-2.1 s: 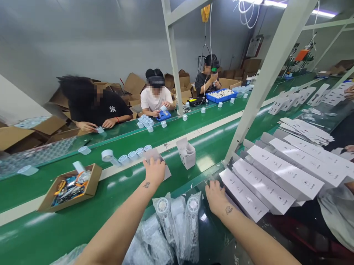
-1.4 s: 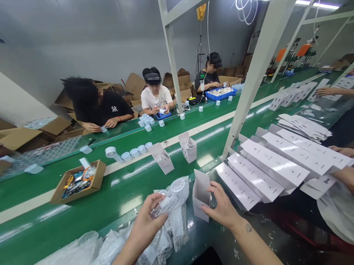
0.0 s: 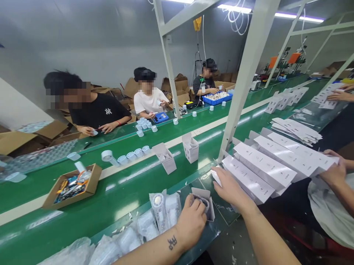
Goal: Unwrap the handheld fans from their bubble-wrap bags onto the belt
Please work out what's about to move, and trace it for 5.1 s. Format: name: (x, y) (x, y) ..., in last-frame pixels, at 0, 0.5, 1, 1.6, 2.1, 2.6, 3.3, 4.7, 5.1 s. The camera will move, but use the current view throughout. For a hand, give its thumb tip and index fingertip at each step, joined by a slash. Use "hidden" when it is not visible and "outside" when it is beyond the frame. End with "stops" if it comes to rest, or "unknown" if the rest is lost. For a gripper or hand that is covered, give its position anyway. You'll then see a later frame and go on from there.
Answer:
white product box: (204, 204) (128, 173) (167, 158) stops
white product box: (222, 180) (216, 187) (191, 187) (182, 195) (178, 200) (160, 198) (115, 180) stops
white product box: hidden hidden hidden hidden hidden (231, 190) (178, 191) (178, 198) (171, 197)
bubble-wrapped handheld fan: (174, 210) (174, 210) (171, 218) (151, 205) (180, 202) (142, 192) (104, 182) hidden hidden
bubble-wrapped handheld fan: (159, 211) (159, 211) (159, 211) (159, 211) (159, 211) (158, 213) (156, 215) (176, 200) (165, 195)
left hand: (202, 219)/(201, 219) (128, 179)/(130, 181) (181, 243)/(186, 245) (162, 195)/(157, 179) (178, 211)/(177, 201) (155, 206)/(156, 208) (158, 218)/(160, 218) (186, 224)/(183, 201) (169, 209)/(173, 211)
right hand: (214, 187)/(209, 173) (210, 181)/(206, 172) (196, 199)/(193, 184) (187, 212)/(185, 189) (180, 220)/(177, 198) (215, 186)/(212, 175) (182, 199)/(185, 183) (182, 216)/(178, 196) (225, 162)/(225, 148)

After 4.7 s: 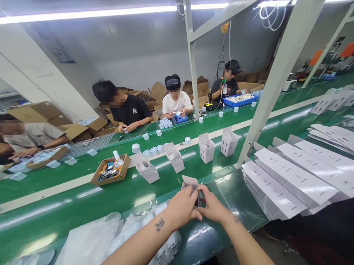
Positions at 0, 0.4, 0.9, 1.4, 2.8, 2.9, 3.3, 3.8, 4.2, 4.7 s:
white product box: (194, 191) (187, 189) (115, 178) (121, 180) stops
white product box: hidden (259, 186) (228, 189) (202, 192) (184, 196) (182, 197) (161, 196) (108, 193) (109, 188) (109, 188)
white product box: hidden hidden hidden hidden hidden hidden hidden (131, 209) (135, 210) (159, 204)
bubble-wrapped handheld fan: (192, 194) (182, 187) hidden hidden hidden hidden hidden hidden hidden hidden
bubble-wrapped handheld fan: hidden hidden (164, 229) hidden (184, 203) (181, 202) hidden hidden hidden hidden
bubble-wrapped handheld fan: hidden hidden (149, 233) (149, 233) (149, 233) (149, 233) (149, 233) (149, 233) (152, 244) (146, 232)
left hand: (200, 217)/(198, 196) (185, 200)/(188, 203) (120, 183)/(122, 185) unknown
right hand: (196, 209)/(194, 190) (244, 165)/(246, 150) unknown

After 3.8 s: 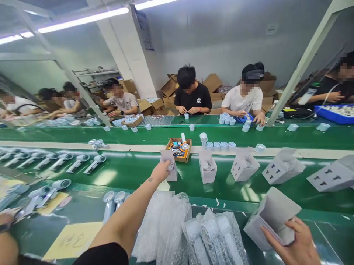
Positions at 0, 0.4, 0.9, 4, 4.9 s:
white product box: (271, 219) (272, 222) (279, 223) (170, 164) (170, 164)
bubble-wrapped handheld fan: (230, 237) (237, 251) (237, 236) hidden hidden
bubble-wrapped handheld fan: (213, 239) (213, 239) (213, 239) (219, 213) (239, 221)
left hand: (166, 172)/(170, 166) (231, 247)/(235, 248) (233, 240)/(242, 238) (239, 223)/(246, 219) (267, 235)/(270, 226)
right hand: (266, 230)/(283, 223) (277, 243)/(288, 230) (280, 245)/(287, 225) outside (259, 248)/(264, 224)

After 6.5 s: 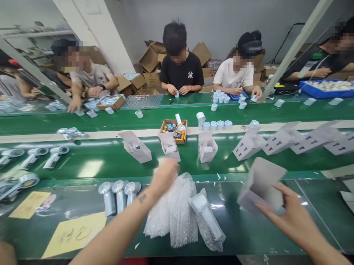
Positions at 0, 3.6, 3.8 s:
right hand: (264, 202)/(274, 186) outside unknown

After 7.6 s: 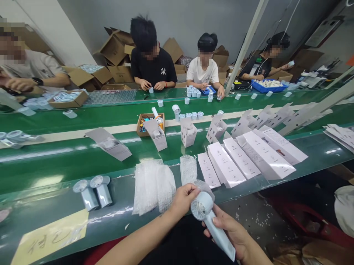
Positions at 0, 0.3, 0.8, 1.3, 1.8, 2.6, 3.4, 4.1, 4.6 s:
white product box: hidden hidden hidden hidden hidden (206, 164) (184, 173) (177, 177) (94, 152)
light blue handheld fan: (211, 223) (210, 224) (211, 225) (209, 214) (196, 201) (126, 171) (169, 171) (175, 177) hidden
bubble-wrap bag: (202, 188) (193, 196) (193, 201) (192, 191) (193, 193) (127, 171) (167, 171) (172, 178) hidden
bubble-wrap bag: (188, 169) (188, 169) (188, 169) (188, 169) (188, 169) (188, 169) (188, 169) (188, 169) (181, 188)
left hand: (199, 189)/(198, 194) (191, 199)/(194, 203) (190, 215)/(197, 218) (196, 214)/(199, 217) (182, 195)/(182, 187) (114, 180)/(109, 175) (160, 168)/(152, 171) (178, 191)/(183, 189) (98, 159)/(100, 161)
right hand: (212, 219)/(204, 206) (208, 214)/(204, 209) (206, 218)/(204, 204) (204, 202)/(205, 204) (207, 198)/(213, 203) (206, 163)/(201, 147) (182, 184)/(180, 168) (189, 185)/(181, 171) (178, 183)/(178, 171)

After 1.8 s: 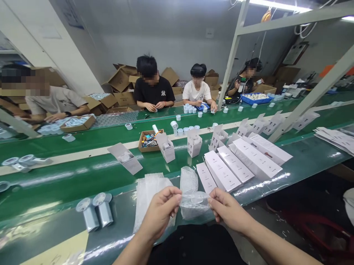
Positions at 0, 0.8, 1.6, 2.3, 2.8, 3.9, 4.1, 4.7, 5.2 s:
white product box: hidden (203, 172) (185, 184) (178, 188) (101, 169) (114, 166) stops
light blue handheld fan: (195, 206) (130, 182) (169, 180) (176, 189) hidden hidden hidden hidden hidden
bubble-wrap bag: (195, 204) (131, 184) (168, 182) (174, 192) hidden hidden hidden hidden hidden
light blue handheld fan: (104, 208) (104, 208) (104, 208) (104, 208) (104, 208) (152, 188) (181, 192) (206, 198) (209, 205)
bubble-wrap bag: (189, 179) (189, 179) (189, 179) (189, 179) (183, 202) (181, 187) (187, 174) (190, 183) (184, 179)
left hand: (180, 197)/(181, 193) (122, 187)/(116, 185) (160, 176)/(153, 179) (179, 202)/(184, 200) (105, 174)/(107, 177) (150, 192)/(150, 192) (182, 199)/(179, 197) (185, 173)/(185, 172) (193, 191)/(195, 193)
right hand: (203, 200)/(210, 206) (203, 171)/(197, 156) (183, 194)/(180, 177) (189, 194)/(181, 181) (180, 197)/(179, 185) (178, 206)/(178, 203) (192, 183)/(186, 187) (208, 203)/(201, 199) (209, 199)/(206, 199)

